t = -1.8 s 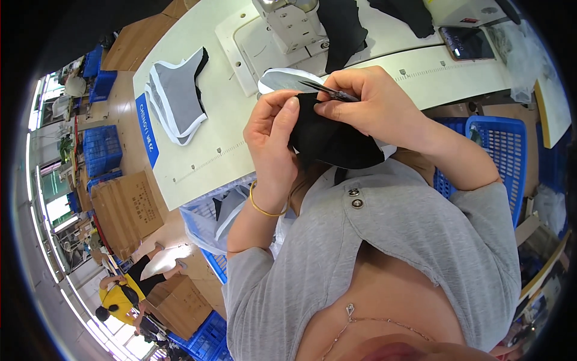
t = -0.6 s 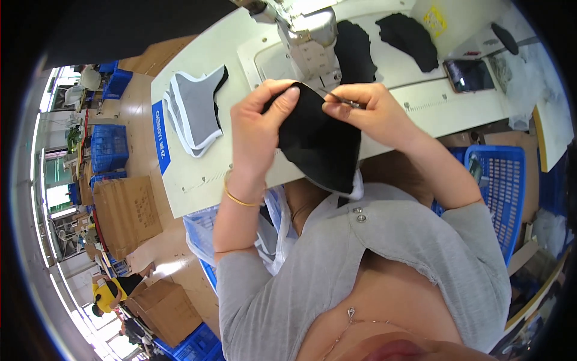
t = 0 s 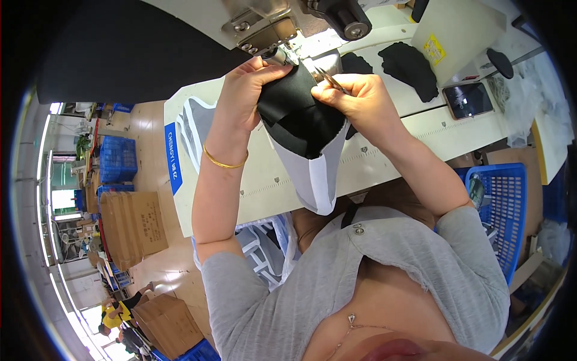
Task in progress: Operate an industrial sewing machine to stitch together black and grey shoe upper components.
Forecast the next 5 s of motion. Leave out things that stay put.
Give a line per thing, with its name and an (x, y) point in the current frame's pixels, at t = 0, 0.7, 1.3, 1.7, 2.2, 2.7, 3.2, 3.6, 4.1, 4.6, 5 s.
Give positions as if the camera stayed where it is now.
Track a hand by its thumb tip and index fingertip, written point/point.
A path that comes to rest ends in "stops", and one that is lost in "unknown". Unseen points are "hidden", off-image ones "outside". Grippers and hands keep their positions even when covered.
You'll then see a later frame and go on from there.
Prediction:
grey and black shoe upper with white trim: (305, 135) (295, 133) (315, 143) (316, 140) (311, 126) (309, 117) (306, 111) (294, 109) (298, 192) (314, 196) (322, 184)
metal thread snips: (332, 81) (322, 80) (344, 95) (344, 105) (339, 84) (336, 71) (340, 72) (336, 74) (316, 168) (329, 163) (343, 147)
left hand: (285, 68)/(272, 69) (281, 71)/(273, 56) (303, 117)/(310, 99) (299, 115)/(309, 99) (293, 99)/(300, 81) (291, 91)/(293, 74) (277, 96)/(223, 76) (272, 89)/(256, 63) (282, 177)/(287, 155) (302, 181)/(311, 162) (306, 161)/(309, 166)
right hand: (317, 91)/(314, 95) (309, 91)/(314, 101) (326, 111)/(320, 105) (331, 122)/(321, 112) (325, 100)/(316, 92) (321, 82)/(319, 90) (322, 77)/(321, 79) (318, 82)/(321, 77) (321, 156)/(310, 144) (330, 164)/(323, 155) (332, 152)/(332, 151)

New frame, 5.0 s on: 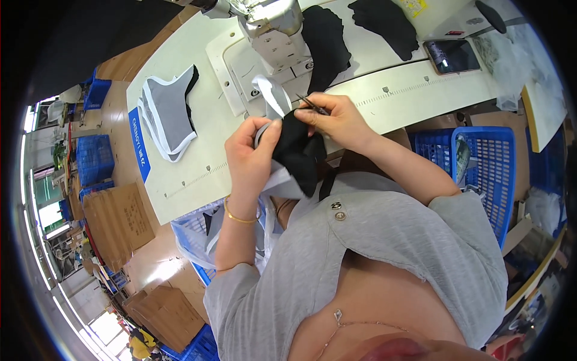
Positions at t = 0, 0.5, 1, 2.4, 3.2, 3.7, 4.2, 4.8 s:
grey and black shoe upper with white trim: (292, 149) (296, 121) (287, 140) (290, 131) (227, 65) (225, 59) (226, 56) (225, 51)
metal thread snips: (313, 106) (349, 21) (315, 96) (327, 72) (301, 27) (294, 31) (288, 43) (285, 42)
left hand: (272, 125)/(276, 130) (272, 106)/(271, 109) (269, 115)/(273, 115) (276, 123)/(274, 119) (223, 18)/(230, 28) (211, 31)/(211, 17) (221, 30)/(223, 12) (213, 28)/(224, 22)
right hand: (301, 112)/(301, 111) (336, 28)/(341, 17) (305, 119)/(300, 104) (310, 90)/(314, 84) (274, 47)/(277, 52) (262, 47)/(266, 52) (263, 57)/(267, 56) (259, 53)/(265, 57)

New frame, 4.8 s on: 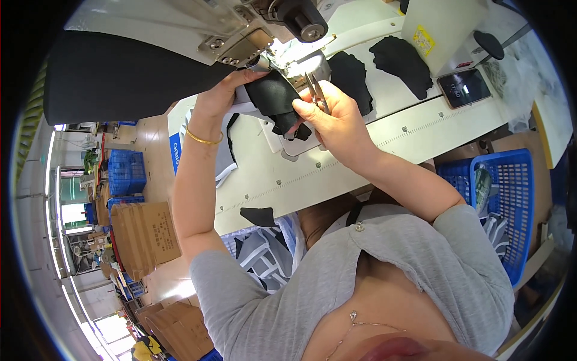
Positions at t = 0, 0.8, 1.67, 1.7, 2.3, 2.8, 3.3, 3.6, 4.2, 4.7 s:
grey and black shoe upper with white trim: (267, 97) (281, 152) (272, 157) (272, 156) (273, 149) (278, 149) (287, 170) (283, 156) (267, 122) (263, 110)
metal thread snips: (316, 93) (321, 138) (332, 123) (332, 122) (335, 117) (334, 115) (333, 127) (336, 128) (325, 88) (325, 79)
left hand: (255, 74)/(264, 70) (274, 140)/(275, 125) (274, 131)/(273, 125) (274, 131)/(273, 125) (276, 121)/(274, 118) (280, 127)/(280, 120) (294, 142)/(292, 133) (281, 134)/(281, 127) (273, 81)/(272, 79) (248, 47)/(243, 43)
right hand: (295, 103)/(300, 105) (320, 139)/(319, 130) (317, 134)/(323, 130) (317, 134)/(323, 130) (317, 128)/(323, 128) (306, 127)/(312, 111) (309, 137)/(315, 129) (315, 135)/(318, 129) (303, 100)/(308, 118) (301, 89)/(305, 111)

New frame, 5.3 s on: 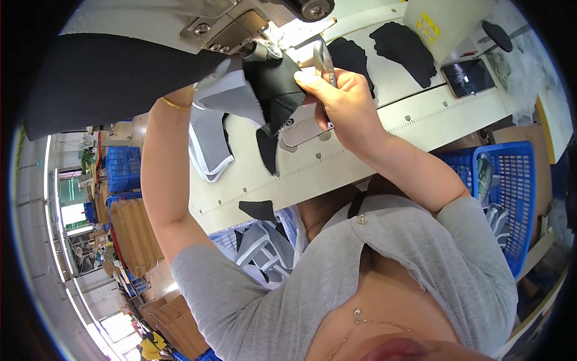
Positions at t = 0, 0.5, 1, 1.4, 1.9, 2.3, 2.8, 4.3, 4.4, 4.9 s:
grey and black shoe upper with white trim: (254, 90) (238, 79) (244, 79) (244, 77) (244, 80) (239, 75) (232, 74) (342, 164) (344, 171) (324, 156)
metal thread snips: (325, 63) (332, 74) (335, 83) (332, 88) (333, 88) (319, 79) (315, 74) (344, 100) (342, 110) (361, 93)
left hand: (201, 34)/(193, 31) (300, 101)/(300, 78) (300, 101)/(302, 82) (301, 107)/(304, 84) (297, 107)/(307, 85) (286, 100)/(295, 77) (285, 91)/(288, 66) (320, 145)/(308, 135) (316, 122)/(299, 106) (320, 157)/(323, 141)
right hand: (299, 76)/(302, 96) (308, 79)/(302, 95) (311, 95)/(297, 97) (310, 100)/(304, 103) (310, 101)/(302, 103) (299, 96)/(288, 97) (296, 87)/(282, 89) (324, 123)/(324, 120) (326, 135)/(326, 130) (341, 121)/(327, 105)

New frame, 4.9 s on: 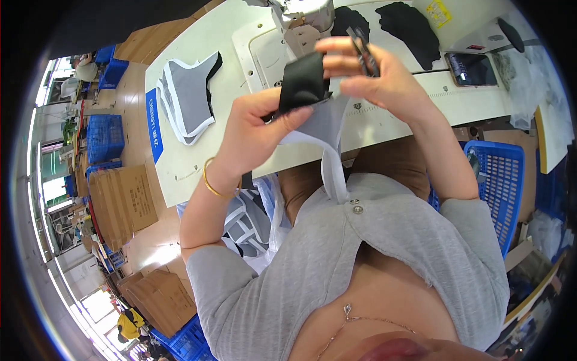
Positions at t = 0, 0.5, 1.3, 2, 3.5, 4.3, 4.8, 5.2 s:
grey and black shoe upper with white trim: (314, 117) (314, 127) (189, 149) (291, 121) (329, 129) (328, 149) (323, 141) (303, 120)
metal thread snips: (363, 52) (352, 81) (253, 187) (403, 32) (342, 153) (353, 134) (361, 120) (356, 78)
small black fabric piece: (246, 180) (246, 180) (343, 92) (397, 51) stops
left hand: (309, 118)/(314, 101) (302, 108)/(301, 99) (117, 159)/(122, 138) (248, 122)/(255, 117) (288, 125)/(296, 109) (302, 134)/(303, 125) (295, 114)/(297, 105) (279, 58)/(279, 51)
right hand: (338, 78)/(322, 62) (329, 108)/(326, 102) (261, 177)/(257, 177) (405, 35)/(392, 25) (342, 148)/(328, 139) (329, 145)/(326, 129) (328, 126)/(333, 115) (327, 85)/(326, 87)

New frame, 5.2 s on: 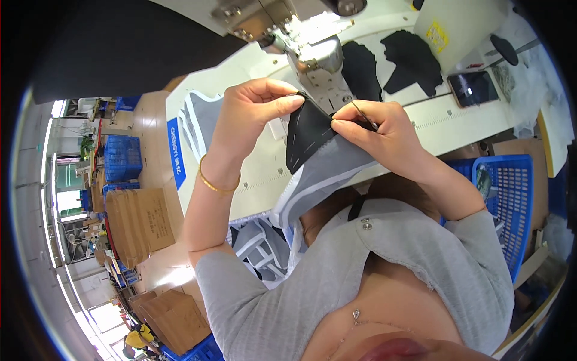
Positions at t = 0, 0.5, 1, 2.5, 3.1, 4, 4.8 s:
grey and black shoe upper with white trim: (320, 158) (302, 128) (298, 121) (307, 115) (319, 109) (287, 101) (310, 178)
metal thread snips: (364, 117) (354, 66) (345, 76) (351, 73) (355, 66) (354, 78) (347, 152)
left hand: (296, 101)/(296, 94) (283, 57)/(276, 49) (272, 73)/(270, 60) (289, 73)/(297, 58) (299, 84)/(302, 64) (294, 115)/(269, 91) (302, 155)/(294, 162)
right hand: (339, 126)/(339, 127) (326, 77)/(329, 83) (316, 79)/(334, 90) (325, 80)/(327, 85) (325, 72)/(329, 80) (332, 84)/(320, 72) (350, 179)/(343, 167)

